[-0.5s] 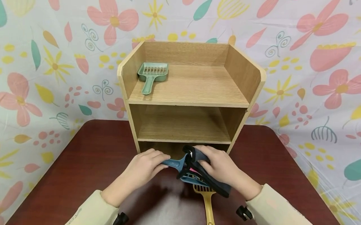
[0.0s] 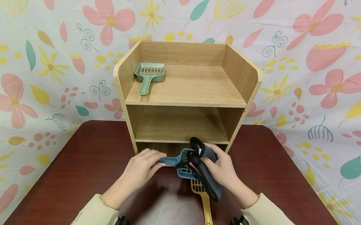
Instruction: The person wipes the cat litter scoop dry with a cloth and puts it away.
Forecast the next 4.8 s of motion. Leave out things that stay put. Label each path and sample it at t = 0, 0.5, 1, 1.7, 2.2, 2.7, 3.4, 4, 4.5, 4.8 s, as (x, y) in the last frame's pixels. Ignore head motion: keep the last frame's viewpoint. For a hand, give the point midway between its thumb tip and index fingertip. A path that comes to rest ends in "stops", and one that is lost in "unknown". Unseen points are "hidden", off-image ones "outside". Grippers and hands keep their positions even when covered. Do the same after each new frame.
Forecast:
blue litter scoop: (185, 164) (185, 162) (187, 157) (192, 155) (192, 157) (193, 159) (190, 163) (189, 168) (193, 171) (192, 171)
dark gray and pink cloth: (205, 167) (206, 164) (206, 162) (210, 157) (209, 159) (211, 159) (211, 161) (216, 166) (219, 175) (218, 176)
left hand: (171, 161) (171, 162) (176, 163) (187, 170) (190, 174) (186, 178) (182, 178) (178, 176) (182, 177) (181, 176)
right hand: (207, 152) (212, 149) (216, 148) (220, 149) (216, 151) (220, 151) (219, 152) (222, 152) (218, 164) (214, 166)

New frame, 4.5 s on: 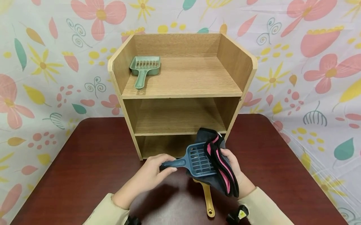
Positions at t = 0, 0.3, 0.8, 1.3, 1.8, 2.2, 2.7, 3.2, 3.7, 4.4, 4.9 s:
blue litter scoop: (193, 161) (192, 161) (190, 160) (190, 159) (187, 160) (186, 161) (188, 165) (188, 162) (187, 157) (185, 148) (189, 150)
dark gray and pink cloth: (218, 163) (218, 164) (214, 161) (211, 158) (212, 158) (210, 161) (203, 162) (205, 159) (211, 156) (215, 153) (207, 149)
left hand: (182, 167) (182, 166) (180, 164) (179, 163) (176, 162) (175, 160) (180, 161) (177, 159) (175, 156) (173, 154) (185, 160)
right hand: (217, 152) (213, 155) (213, 149) (214, 146) (214, 148) (205, 150) (198, 154) (205, 148) (210, 142) (219, 142) (213, 139)

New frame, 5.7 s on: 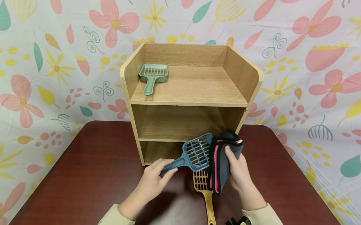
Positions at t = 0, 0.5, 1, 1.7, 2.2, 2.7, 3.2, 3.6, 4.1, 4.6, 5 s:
blue litter scoop: (192, 156) (199, 164) (197, 162) (203, 161) (200, 160) (190, 160) (181, 156) (181, 155) (186, 132) (181, 99) (184, 92)
dark gray and pink cloth: (222, 159) (226, 176) (220, 169) (217, 165) (219, 164) (215, 167) (221, 167) (227, 171) (228, 176) (227, 178) (225, 177)
left hand: (182, 166) (188, 170) (186, 168) (200, 173) (191, 171) (177, 165) (169, 160) (166, 157) (165, 138) (166, 110) (185, 109)
right hand: (229, 146) (226, 146) (224, 154) (228, 152) (230, 150) (221, 153) (227, 152) (231, 155) (232, 159) (230, 160) (228, 161)

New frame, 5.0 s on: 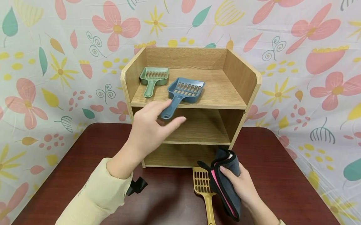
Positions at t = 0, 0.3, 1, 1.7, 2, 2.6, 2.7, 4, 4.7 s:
blue litter scoop: (183, 94) (186, 95) (185, 89) (183, 83) stops
left hand: (184, 111) (191, 118) (197, 112) (194, 102) (194, 98) (192, 97) (189, 98) (195, 164) (204, 199)
right hand: (228, 163) (228, 164) (232, 165) (231, 167) (230, 167) (228, 165) (228, 165) (238, 161) (239, 161)

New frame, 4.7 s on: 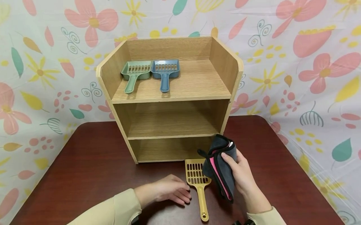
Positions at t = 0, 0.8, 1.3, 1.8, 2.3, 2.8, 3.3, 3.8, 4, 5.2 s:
yellow litter scoop: (199, 182) (196, 184) (184, 183) (179, 181) (170, 164) (176, 162) (184, 168) (184, 163) (183, 160) (184, 165)
dark gray and pink cloth: (220, 165) (219, 166) (214, 171) (213, 174) (216, 174) (213, 176) (211, 173) (206, 165) (204, 163) (203, 159)
left hand: (196, 190) (200, 193) (184, 192) (174, 186) (162, 171) (168, 168) (177, 171) (177, 166) (177, 164) (174, 166)
right hand: (228, 150) (228, 152) (224, 152) (224, 155) (227, 156) (223, 156) (218, 153) (209, 154) (207, 152) (204, 153)

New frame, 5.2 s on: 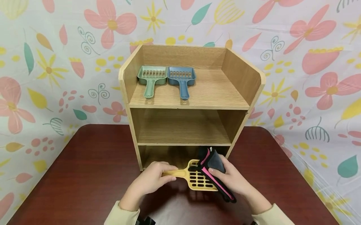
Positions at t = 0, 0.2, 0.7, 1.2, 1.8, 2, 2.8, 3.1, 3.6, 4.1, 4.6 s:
yellow litter scoop: (194, 175) (194, 176) (195, 187) (196, 181) (194, 182) (195, 185) (193, 182) (195, 187) (193, 179) (190, 171) (186, 166)
dark gray and pink cloth: (213, 169) (212, 170) (198, 173) (207, 168) (204, 170) (199, 172) (205, 171) (200, 174) (212, 169) (211, 170) (206, 173)
right hand: (214, 163) (211, 164) (199, 171) (209, 167) (205, 169) (202, 170) (208, 171) (203, 172) (211, 166) (214, 161) (217, 160)

